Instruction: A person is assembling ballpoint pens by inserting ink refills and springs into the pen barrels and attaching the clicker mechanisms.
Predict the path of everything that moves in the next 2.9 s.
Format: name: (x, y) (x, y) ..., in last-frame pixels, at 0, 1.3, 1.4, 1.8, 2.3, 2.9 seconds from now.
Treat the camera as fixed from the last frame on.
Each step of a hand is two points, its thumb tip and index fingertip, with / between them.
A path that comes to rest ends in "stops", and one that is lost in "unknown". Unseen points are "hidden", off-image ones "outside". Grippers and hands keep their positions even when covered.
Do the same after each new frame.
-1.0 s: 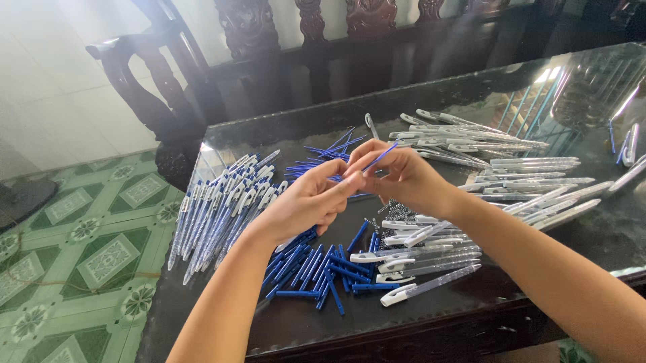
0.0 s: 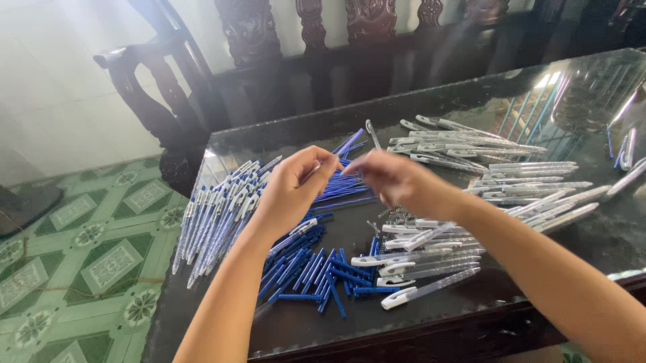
clear pen barrel with white clip: (309, 171) (325, 187) (326, 188) (338, 189) (340, 180) (349, 182)
left hand: (332, 162)/(339, 172) (347, 186)/(350, 174) (345, 191)/(347, 168) (348, 195)/(364, 147) (354, 189)/(332, 186) (348, 189)/(350, 178)
right hand: (368, 178)/(355, 180) (375, 163)/(365, 156) (369, 176)/(364, 165) (356, 183)/(355, 183) (365, 177)/(369, 179) (369, 176)/(378, 191)

